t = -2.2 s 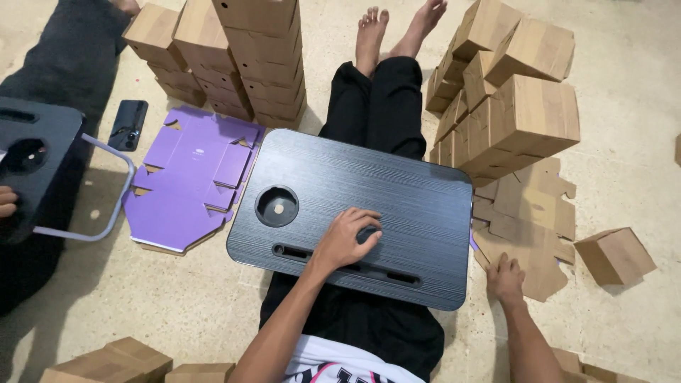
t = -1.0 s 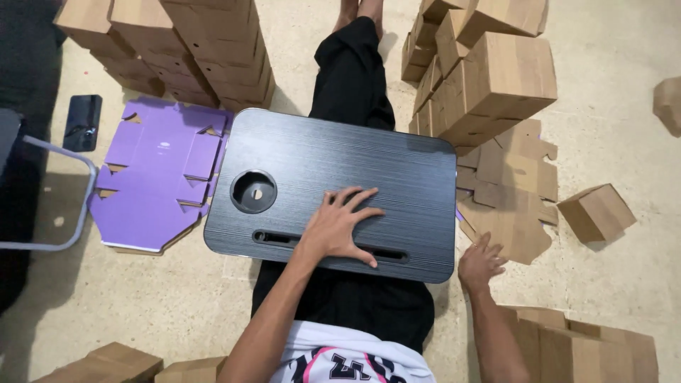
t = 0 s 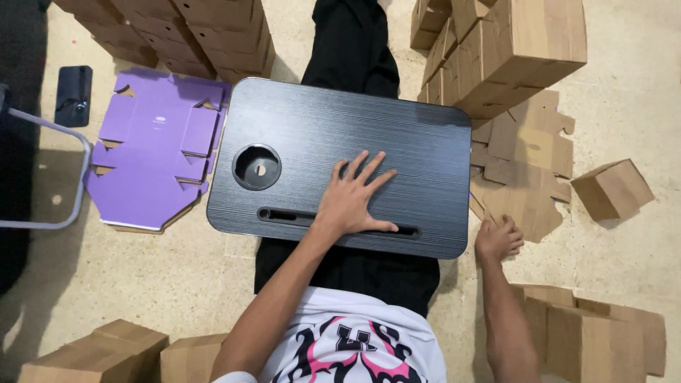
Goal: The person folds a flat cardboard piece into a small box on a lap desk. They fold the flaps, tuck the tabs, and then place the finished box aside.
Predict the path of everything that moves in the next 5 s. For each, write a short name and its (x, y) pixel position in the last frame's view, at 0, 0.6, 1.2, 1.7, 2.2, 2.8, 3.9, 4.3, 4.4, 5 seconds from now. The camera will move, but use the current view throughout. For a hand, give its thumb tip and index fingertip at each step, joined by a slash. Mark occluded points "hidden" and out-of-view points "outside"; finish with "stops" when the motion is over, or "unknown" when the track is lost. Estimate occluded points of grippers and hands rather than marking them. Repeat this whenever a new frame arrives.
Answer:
flat brown cardboard box blank: (526, 168) (529, 166) (531, 161) (534, 158) (524, 162) (517, 169) stops
right hand: (486, 221)/(505, 218) (490, 217)/(488, 198) (513, 201)/(512, 192) (536, 189)/(534, 177) (487, 201)/(491, 189) (478, 202)/(482, 185) (485, 195)/(492, 190) (479, 199)/(487, 195) (475, 202)/(483, 199) (472, 215)/(481, 213)

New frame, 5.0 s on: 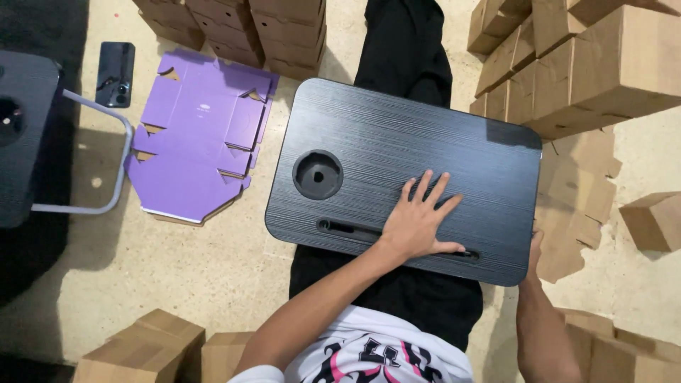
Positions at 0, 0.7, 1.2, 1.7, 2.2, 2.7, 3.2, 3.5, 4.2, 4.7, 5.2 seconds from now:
flat brown cardboard box blank: (569, 202) (569, 202) (569, 202) (569, 202) (569, 202) (569, 202) (577, 201) (578, 205) (576, 204) (576, 211) (572, 221)
left hand: (463, 253)/(461, 197) (466, 256)/(462, 199) (466, 246)/(463, 199) (458, 237)/(459, 205) (458, 232)/(460, 203) stops
right hand: (515, 237)/(526, 235) (514, 219)/(520, 223) (532, 219)/(533, 225) (516, 240)/(520, 222) (517, 238)/(517, 224) (515, 238)/(520, 225) (511, 233)/(518, 232) (511, 242)/(515, 228) (518, 237)/(524, 229) (537, 258)/(541, 252) (529, 263)/(571, 282)

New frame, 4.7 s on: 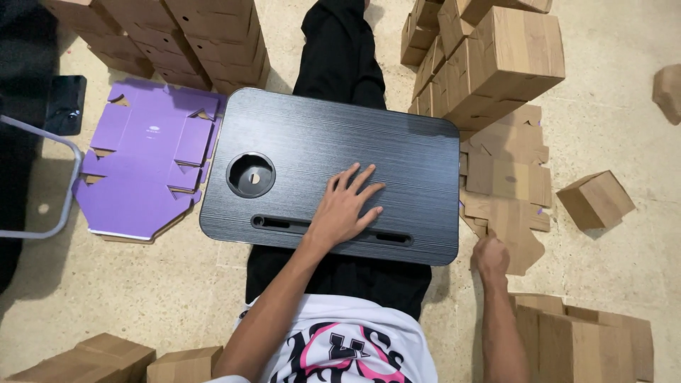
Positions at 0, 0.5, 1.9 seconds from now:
flat brown cardboard box blank: (507, 191) (503, 200) (606, 197)
right hand: (482, 240)/(486, 236) (472, 244)/(514, 259) (612, 237)/(634, 216)

